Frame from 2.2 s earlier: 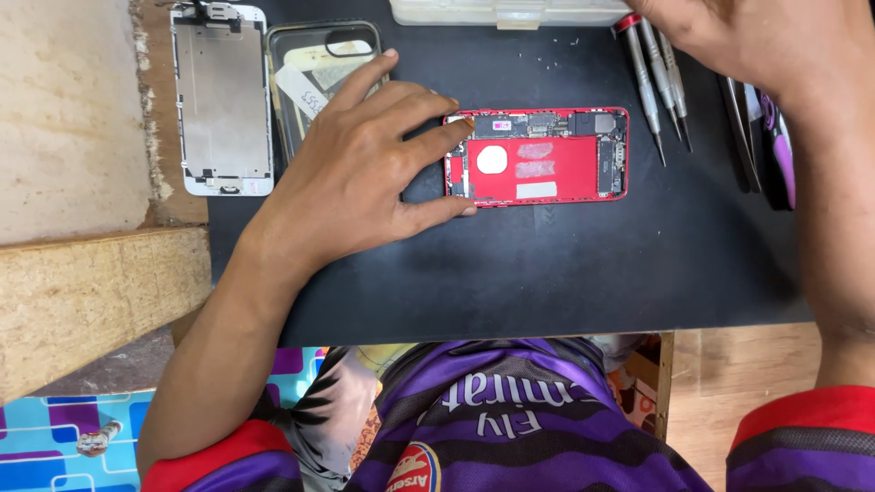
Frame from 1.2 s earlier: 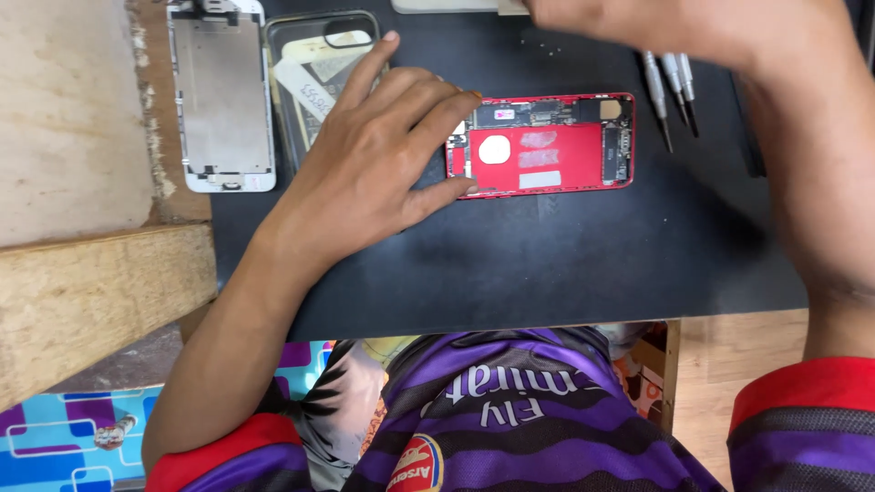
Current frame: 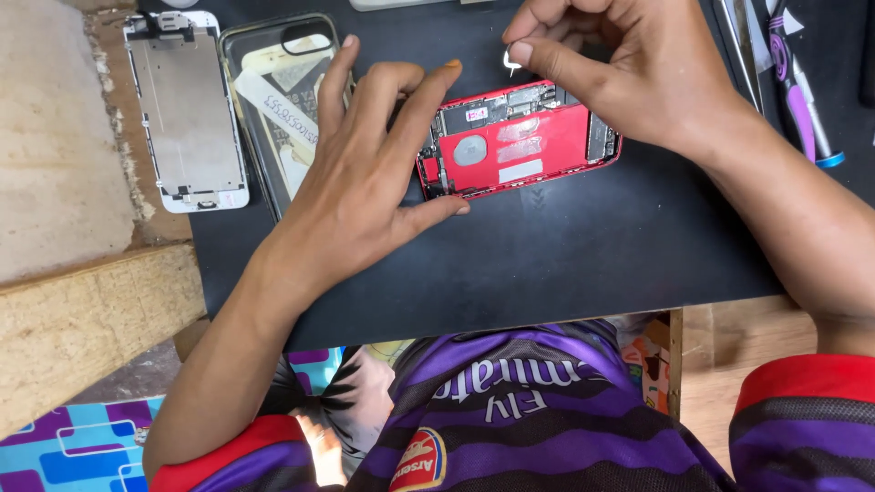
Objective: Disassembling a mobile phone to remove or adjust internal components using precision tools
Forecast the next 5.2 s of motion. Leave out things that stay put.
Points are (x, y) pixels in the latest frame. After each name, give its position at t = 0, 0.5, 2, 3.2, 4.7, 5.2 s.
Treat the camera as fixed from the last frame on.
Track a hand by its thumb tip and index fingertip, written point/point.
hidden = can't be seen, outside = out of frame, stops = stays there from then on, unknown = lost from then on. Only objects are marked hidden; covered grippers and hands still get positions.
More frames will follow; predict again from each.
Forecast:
red phone housing: (518, 139) (531, 144) (521, 143) (505, 146) (506, 157) (505, 154)
metal SIM ejector pin: (511, 61) (524, 106) (552, 22) hidden hidden hidden
red SIM tray: hidden hidden hidden (488, 93) hidden (460, 41)
left hand: (459, 206)/(449, 73) (464, 200)/(480, 116) (451, 193)/(461, 96) (455, 204)/(445, 112) stops
right hand: (521, 55)/(514, 42) (532, 92)/(535, 89) (569, 13)/(598, 11) (525, 68)/(514, 47) unknown

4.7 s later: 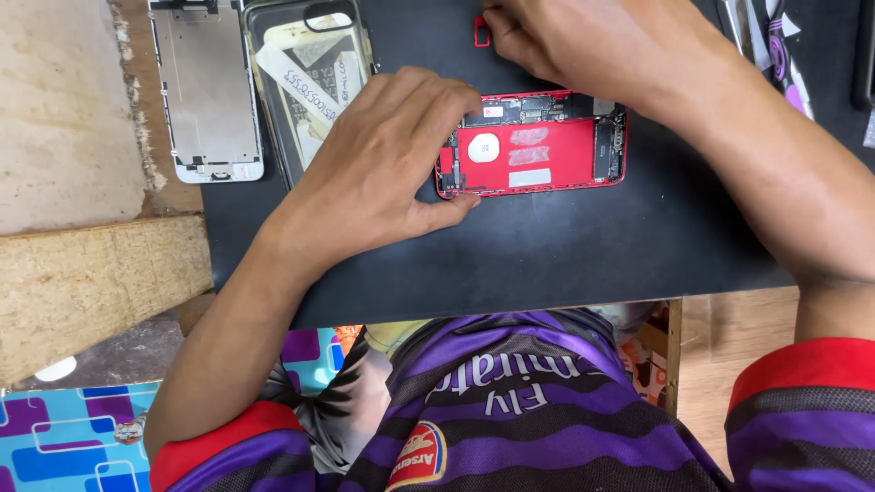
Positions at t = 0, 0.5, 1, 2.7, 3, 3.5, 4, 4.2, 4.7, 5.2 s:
red phone housing: (530, 142) (528, 140) (528, 138) (534, 126) (531, 125) (534, 117) (534, 117) (534, 117) (534, 117) (541, 136)
silver screwdriver with blue cap: (803, 93) (803, 93) (803, 93) (803, 93) (803, 93) (803, 93) (803, 93) (815, 90) (790, 169) (720, 162)
left hand: (474, 192)/(474, 106) (469, 187)/(474, 99) (475, 187)/(480, 93) (462, 186)/(484, 90) (466, 180)/(475, 100) (480, 189)/(489, 92) (508, 183)/(512, 116) (501, 173)/(502, 95) (467, 198)/(455, 86) (467, 205)/(444, 115)

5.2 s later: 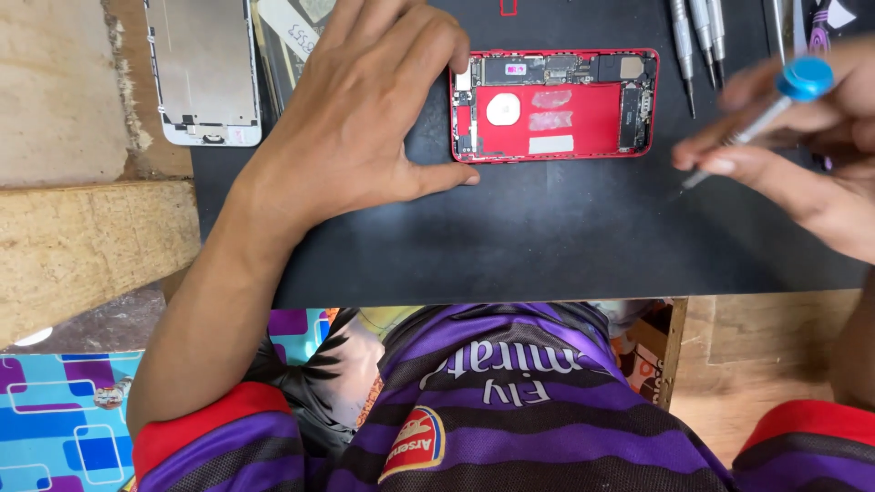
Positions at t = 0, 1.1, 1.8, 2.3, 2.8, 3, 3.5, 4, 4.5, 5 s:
silver screwdriver with blue cap: (752, 127) (530, 50) (516, 73) (521, 69) (524, 66) (523, 65) (558, 22) (587, 3) (592, 8) (603, 9)
left hand: (469, 176)/(451, 71) (474, 168)/(449, 71) (474, 169)/(455, 65) (473, 168)/(458, 65) (475, 170)/(461, 59) (475, 167)/(458, 59) (478, 137)/(477, 61) (485, 96)/(471, 90) (440, 19)/(428, 7) (455, 4)/outside
right hand: (713, 159)/(738, 91) (509, 81)/outside (495, 103)/(550, 19) (503, 96)/(548, 19) (491, 114)/(559, 7) (490, 117)/(567, 10) (517, 71)/outside (541, 39)/outside (538, 41)/outside (535, 44)/outside

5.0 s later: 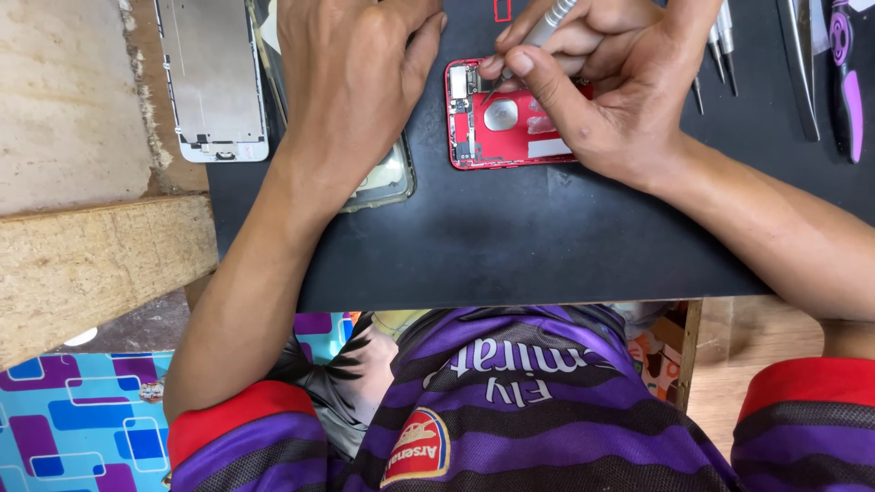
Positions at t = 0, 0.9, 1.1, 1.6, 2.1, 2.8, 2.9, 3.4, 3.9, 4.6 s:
silver screwdriver with blue cap: (545, 26) (511, 102) (507, 118) (496, 123) (500, 117) (501, 103) (501, 105) (537, 26) (547, 16) (543, 17)
left hand: (438, 19)/(434, 9) (446, 75)/(440, 70) (444, 77)/(438, 75) (445, 79)/(437, 76) (447, 81)/(438, 77) (449, 80)/(437, 74) (447, 80)/(437, 71) (471, 113)/(473, 90) (449, 70)/(451, 71) (431, 35)/(438, 16)
right hand: (519, 52)/outside (486, 129)/(558, 43) (485, 147)/(543, 70) (479, 146)/(513, 81) (494, 137)/(521, 62) (485, 140)/(540, 45) (479, 138)/(542, 40) (530, 35)/outside (541, 26)/outside (528, 36)/outside

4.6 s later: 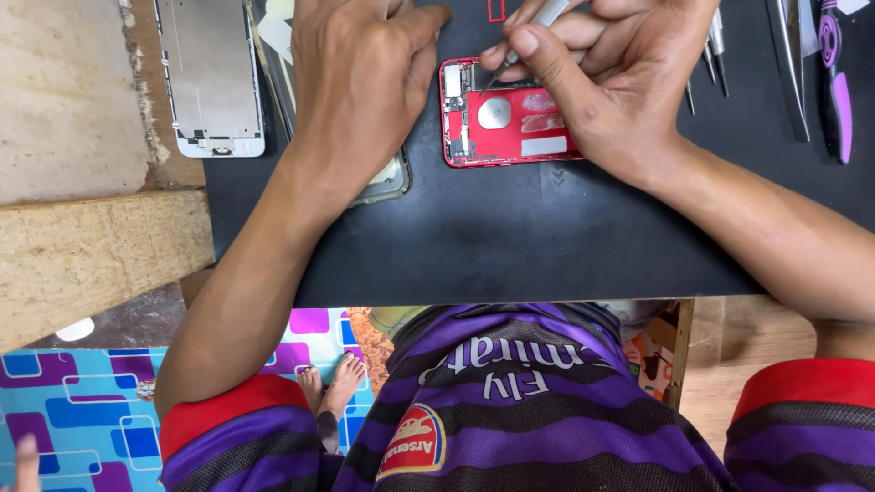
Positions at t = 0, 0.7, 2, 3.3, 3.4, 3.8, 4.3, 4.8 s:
silver screwdriver with blue cap: (544, 16) (550, 22) (547, 21) (494, 159) (495, 159) (524, 98) (575, 41) (622, 20)
small silver metal bracket: (465, 134) (465, 134) (465, 134) (462, 131) (462, 132) (473, 73) (461, 53) (448, 31)
left hand: (434, 33)/(441, 15) (428, 47)/(434, 36) (436, 39)/(439, 27) (435, 43)/(433, 42) (439, 45)/(436, 45) (462, 77)/(464, 73) (417, 7)/(406, 10) (427, 26)/(416, 19)
right hand: (530, 36)/outside (523, 48)/outside (527, 44)/outside (485, 151)/(475, 132) (484, 151)/(477, 129) (496, 72)/(495, 64) (543, 5)/outside (622, 36)/(601, 5)

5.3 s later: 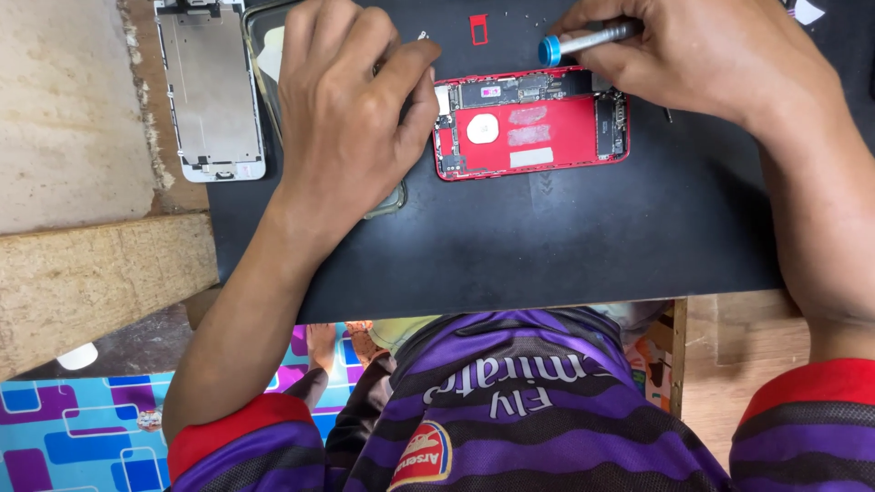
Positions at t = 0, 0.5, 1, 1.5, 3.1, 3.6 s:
silver screwdriver with blue cap: (595, 38) (585, 42) (520, 93) (585, 85) (780, 46) hidden
left hand: (425, 63)/(429, 49) (427, 89)/(440, 70) (429, 114)/(451, 92) (428, 112)/(449, 90) (446, 126)/(454, 96) (418, 122)/(432, 100)
right hand: (602, 53)/(582, 25) (593, 63)/(567, 34) (534, 103)/(498, 84) (610, 101)/(573, 85) (769, 62)/(777, 41) unknown

